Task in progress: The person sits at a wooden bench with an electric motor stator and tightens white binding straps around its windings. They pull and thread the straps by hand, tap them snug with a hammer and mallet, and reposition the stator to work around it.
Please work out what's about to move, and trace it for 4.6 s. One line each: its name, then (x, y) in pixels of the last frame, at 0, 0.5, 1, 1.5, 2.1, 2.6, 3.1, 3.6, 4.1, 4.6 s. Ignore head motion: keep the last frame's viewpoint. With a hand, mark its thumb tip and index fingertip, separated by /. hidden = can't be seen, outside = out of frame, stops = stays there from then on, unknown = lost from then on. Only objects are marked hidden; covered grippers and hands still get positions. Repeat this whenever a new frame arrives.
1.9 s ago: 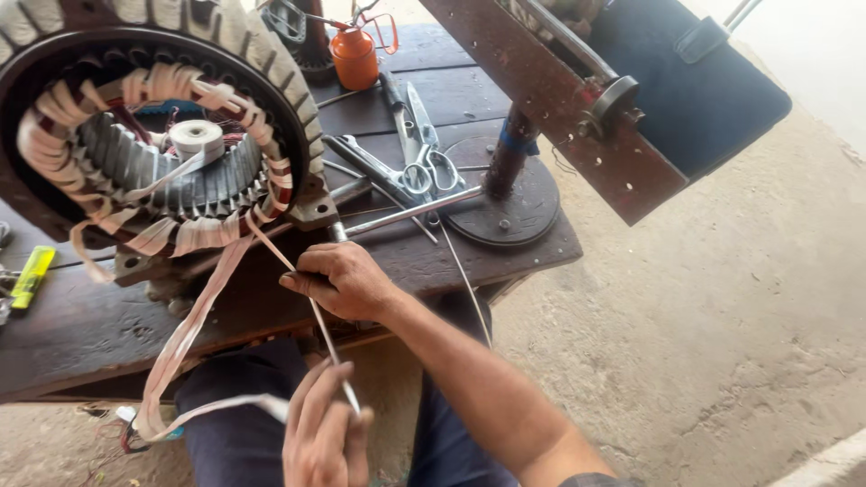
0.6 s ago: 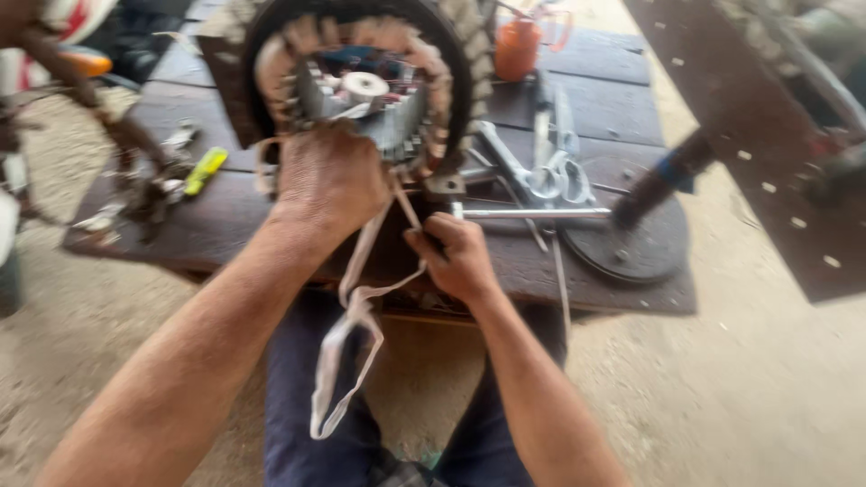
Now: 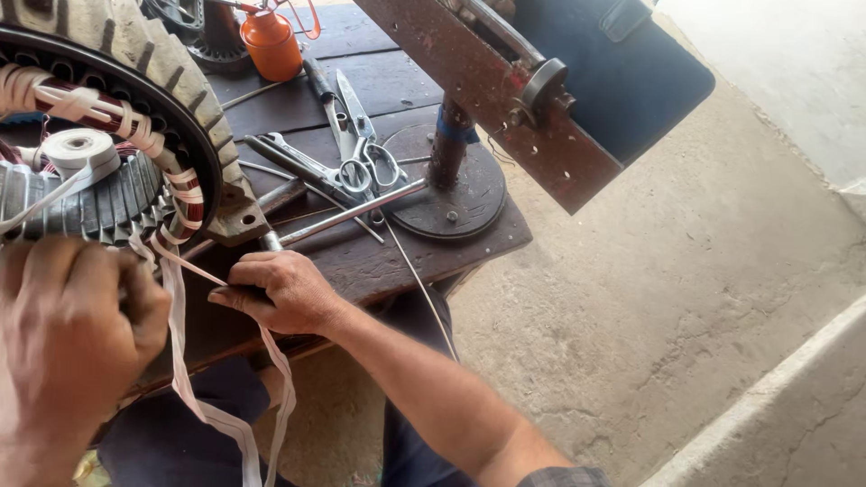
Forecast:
white binding strap: (196, 403) (197, 396) (82, 326) (85, 315) (135, 397) (155, 290) (171, 283) (73, 330) (34, 351) (139, 296)
left hand: (139, 270)/(118, 281) (153, 272)/(136, 265) outside (34, 421)/outside (116, 270)/(112, 259) (146, 332)/(139, 337) (196, 316)/(187, 288) (160, 401)/(160, 392) (178, 351)/(190, 342) (146, 349)/(124, 337)
right hand: (188, 296)/(216, 288) (191, 293)/(223, 287) (229, 278)/(256, 278) (202, 309)/(220, 294) (222, 309)/(232, 298) (212, 292)/(223, 290) (231, 303)/(230, 293) (226, 301)/(237, 285) (204, 296)/(195, 256) (212, 292)/(234, 279)

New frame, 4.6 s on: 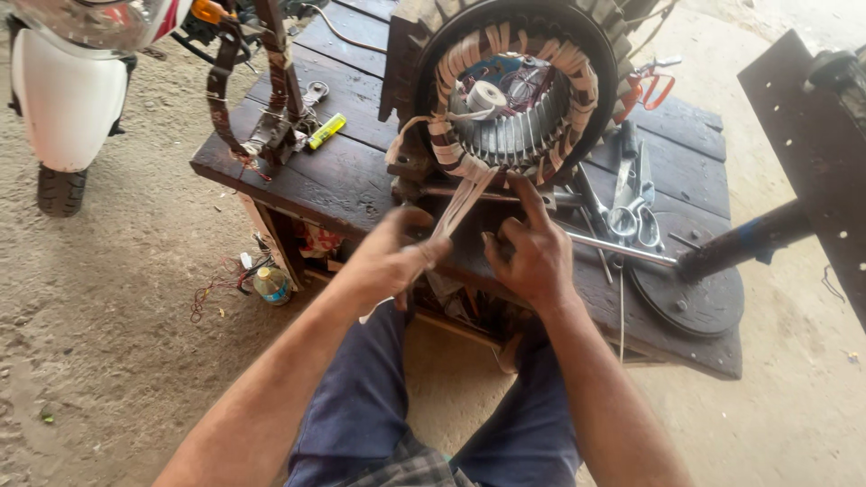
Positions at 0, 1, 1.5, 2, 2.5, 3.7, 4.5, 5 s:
white binding strap: (457, 210) (381, 235) (391, 254) (390, 258) stops
small red-tipped metal hammer: (602, 245) (602, 245) (602, 245) (576, 235) (592, 243) (571, 185) (598, 149) (560, 196)
left hand: (439, 244)/(425, 227) (485, 213)/(483, 236) (508, 250)/(497, 253) (505, 252)/(492, 254) (504, 261)/(490, 266) (503, 268)/(486, 272) stops
right hand: (491, 238)/(508, 240) (503, 190)/(511, 171) (498, 175)/(502, 172) (594, 252)/(606, 239) (620, 292)/(624, 284) (602, 235)/(611, 222) (616, 212)/(621, 199) (591, 245)/(599, 230)

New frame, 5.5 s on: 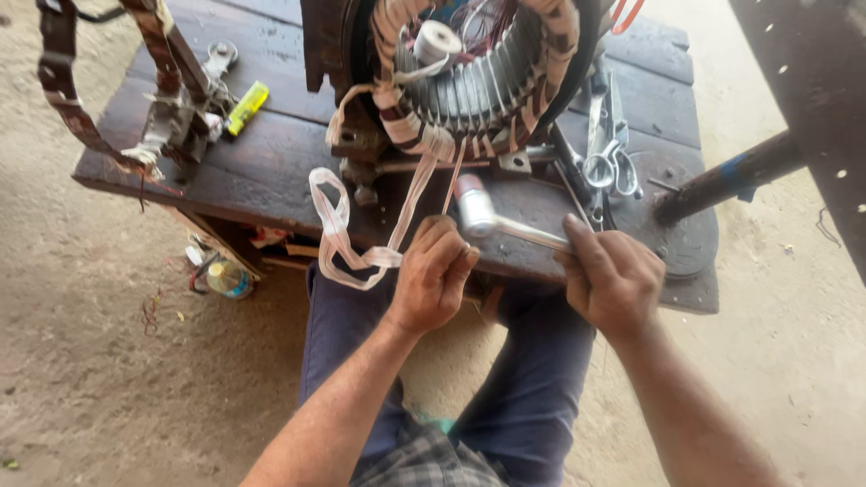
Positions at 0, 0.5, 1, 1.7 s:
white binding strap: (355, 257) (363, 257) (364, 257) (374, 276)
small red-tipped metal hammer: (521, 231) (515, 238) (560, 220) (615, 220)
left hand: (476, 249)/(461, 257) (474, 250)/(464, 251) (476, 248)/(460, 256) (504, 345)/(491, 317)
right hand: (559, 238)/(568, 209) (553, 228)/(556, 204) (582, 233)/(598, 227) (461, 214)/(464, 221)

